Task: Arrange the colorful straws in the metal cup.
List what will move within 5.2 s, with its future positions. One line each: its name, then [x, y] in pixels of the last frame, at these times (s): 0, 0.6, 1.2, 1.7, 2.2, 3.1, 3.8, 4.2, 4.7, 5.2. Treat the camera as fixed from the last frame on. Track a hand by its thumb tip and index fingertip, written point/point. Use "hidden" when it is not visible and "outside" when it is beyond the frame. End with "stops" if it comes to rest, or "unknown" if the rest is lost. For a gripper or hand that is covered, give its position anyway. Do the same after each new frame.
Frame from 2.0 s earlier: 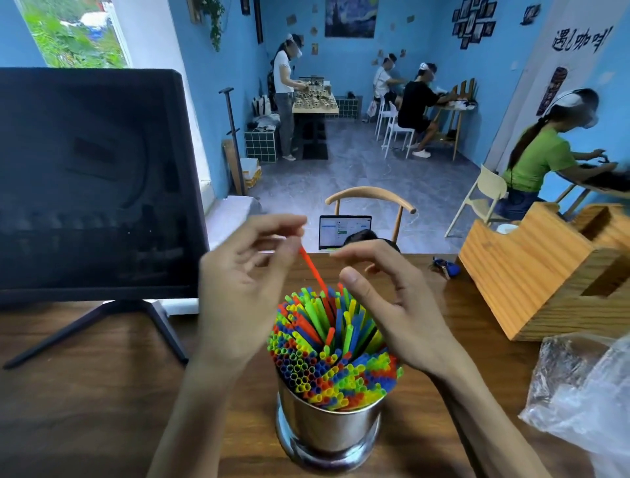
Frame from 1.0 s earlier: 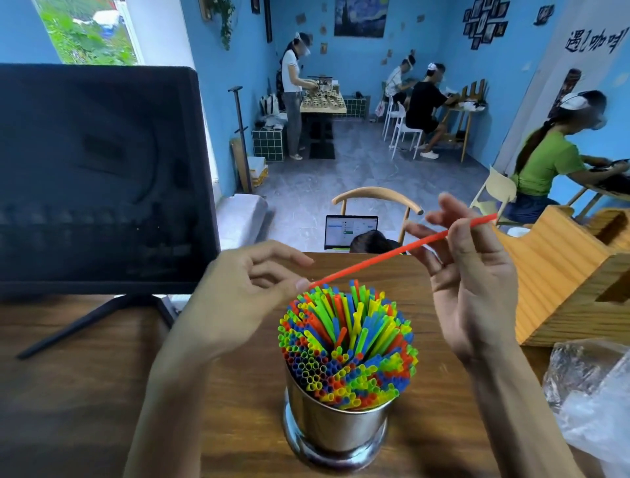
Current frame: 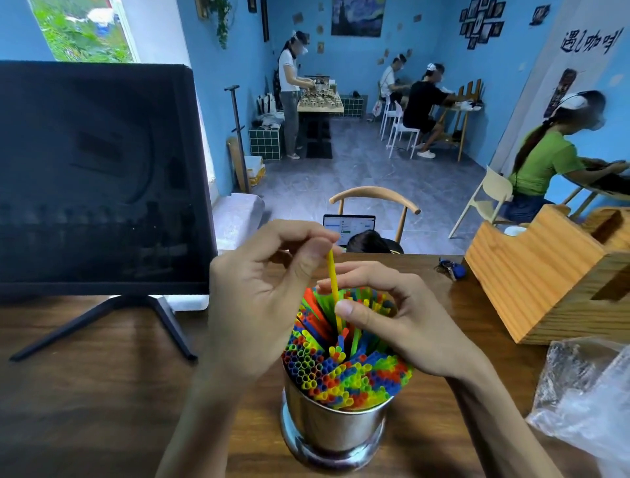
yellow straw: [335, 288] [349, 242] [369, 292] hidden hidden hidden hidden hidden hidden hidden
blue straw: hidden hidden hidden hidden hidden [295, 239] [401, 269] hidden hidden hidden
green straw: hidden hidden hidden hidden hidden hidden hidden hidden [311, 265] [408, 241]
left hand: [322, 237]/[328, 233] [240, 212]/[253, 201] [327, 285]/[337, 276] [321, 277]/[333, 273] [363, 296]/[370, 275] [215, 202]/[205, 195] [327, 271]/[330, 265] [343, 293]/[337, 287] [256, 209]/[256, 216] [312, 257]/[303, 269]
right hand: [340, 304]/[325, 287] [412, 259]/[410, 249] [375, 258]/[389, 239] [356, 280]/[360, 296] [362, 281]/[348, 265] [360, 271]/[352, 257] [412, 238]/[450, 203] [359, 270]/[354, 296] [342, 287]/[327, 275] [484, 221]/[464, 227]

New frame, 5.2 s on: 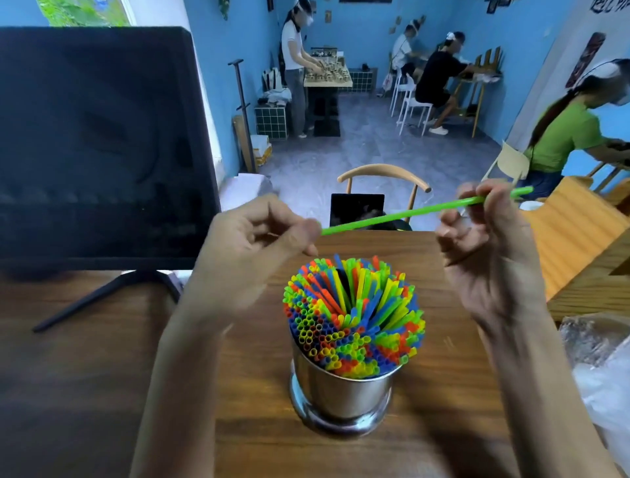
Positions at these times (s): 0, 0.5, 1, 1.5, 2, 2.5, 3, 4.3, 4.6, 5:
green straw: [418, 211] [379, 261] hidden hidden hidden hidden hidden hidden hidden hidden
red straw: hidden hidden hidden hidden hidden [306, 225] [390, 214] hidden hidden hidden
red straw: hidden hidden hidden hidden hidden hidden hidden hidden [338, 221] [363, 211]
left hand: [317, 228]/[309, 241] [338, 243]/[336, 247] [342, 253]/[353, 256] [348, 266]/[351, 256] [364, 272]/[348, 262] unknown
right hand: [501, 188]/[478, 196] [376, 234]/[396, 210] [364, 243]/[357, 249] [359, 247]/[344, 253] [358, 259]/[343, 254] [358, 259]/[342, 252] [472, 195]/[442, 195] [367, 244]/[376, 229] [362, 242]/[349, 226] [435, 206]/[421, 209]

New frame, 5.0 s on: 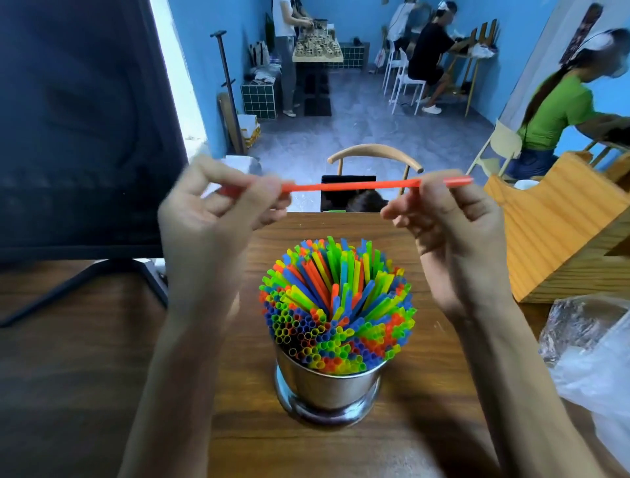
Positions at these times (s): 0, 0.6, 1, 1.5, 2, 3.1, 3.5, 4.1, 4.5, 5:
red straw: [346, 186] [344, 193] [301, 183] [385, 218] [273, 200] hidden hidden hidden hidden hidden
left hand: [279, 178]/[256, 184] [347, 229]/[333, 114] [319, 188]/[240, 119] [322, 268]/[292, 267] [185, 155]/[162, 129] [391, 251]/[398, 243] [348, 232]/[327, 215] [346, 265]/[344, 271] [339, 268]/[343, 257] [329, 265]/[338, 194]
right hand: [428, 180]/[413, 184] [345, 225]/[362, 158] [367, 227]/[365, 210] [434, 179]/[444, 158] [372, 250]/[375, 246] [378, 206]/[371, 177] [480, 242]/[450, 244] [373, 240]/[379, 233] [375, 256]/[371, 260] [396, 199]/[386, 192]

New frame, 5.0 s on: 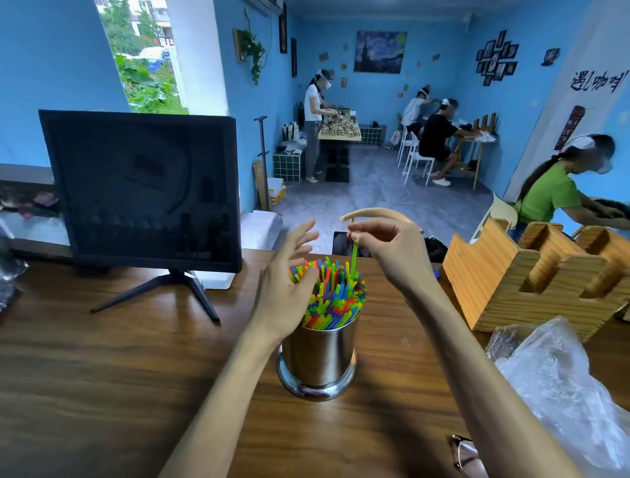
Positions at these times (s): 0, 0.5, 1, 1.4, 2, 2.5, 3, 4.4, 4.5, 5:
green straw: [353, 260] [322, 263] [312, 236] [354, 245] hidden hidden hidden hidden hidden hidden
green straw: hidden hidden hidden hidden hidden [304, 249] [358, 231] hidden hidden hidden
left hand: [315, 265]/[320, 227] [326, 255]/[326, 254] [286, 241]/[267, 233] [328, 280]/[330, 276] [321, 271]/[320, 264] [293, 234]/[292, 237] [326, 275]/[326, 262] [304, 280]/[304, 273] [302, 276]/[303, 269] [307, 245]/[316, 234]
right hand: [354, 234]/[348, 229] [326, 246]/[326, 228] [355, 245]/[346, 250] [362, 225]/[373, 209] [325, 248]/[329, 258] [332, 250]/[324, 255] [360, 220]/[356, 205] [334, 270]/[331, 269] [334, 271]/[331, 269] [327, 268]/[323, 254]

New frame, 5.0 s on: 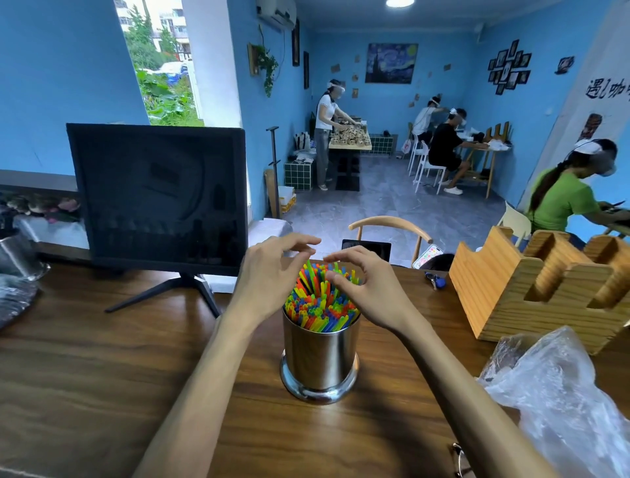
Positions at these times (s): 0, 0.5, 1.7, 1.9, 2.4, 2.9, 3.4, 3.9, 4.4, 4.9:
green straw: [311, 274] [317, 240] hidden hidden hidden hidden hidden hidden hidden hidden
pair of green straws: hidden hidden hidden [314, 269] [318, 219] [358, 229] hidden hidden hidden hidden
left hand: [308, 250]/[317, 239] [250, 220]/[245, 215] [307, 261]/[311, 261] [314, 238]/[318, 238] [292, 198]/[287, 189] [306, 261]/[303, 259] [309, 266]/[312, 258] [307, 268]/[314, 260] [318, 264]/[317, 251] [334, 293]/[336, 271]
right hand: [328, 272]/[324, 259] [353, 258]/[346, 246] [327, 274]/[323, 273] [317, 272]/[313, 261] [333, 239]/[329, 240] [385, 205]/[385, 207] [316, 273]/[321, 273] [332, 263]/[332, 267] [339, 269]/[339, 261] [346, 266]/[343, 272]

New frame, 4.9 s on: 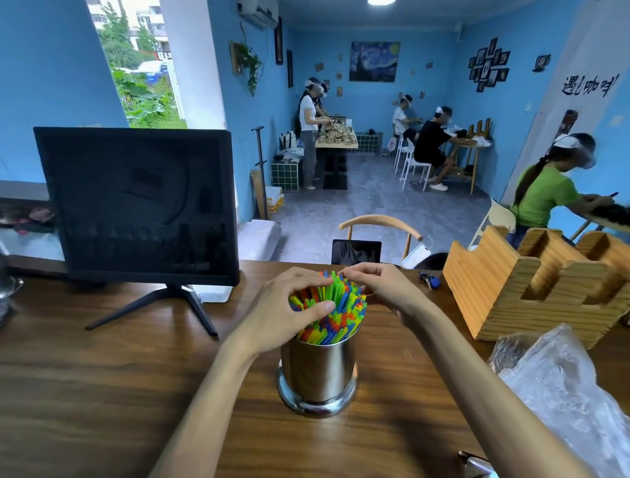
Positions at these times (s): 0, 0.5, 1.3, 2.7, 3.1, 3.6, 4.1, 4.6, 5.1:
pair of yellow straws: hidden hidden hidden hidden [322, 298] [327, 266] [349, 267] hidden hidden
left hand: [332, 303]/[333, 279] [321, 285]/[318, 288] [325, 301]/[333, 293] [350, 322]/[341, 317] [331, 264]/[333, 247] [270, 241]/[264, 236] [312, 296]/[311, 296] [312, 265]/[313, 271] [314, 269]/[315, 270]
right hand: [343, 272]/[339, 278] [343, 271]/[340, 288] [335, 281]/[328, 269] [335, 299]/[347, 276] [356, 288]/[349, 261] [367, 278]/[363, 272] [352, 242]/[367, 210] [320, 284]/[321, 288] [322, 286]/[322, 280]

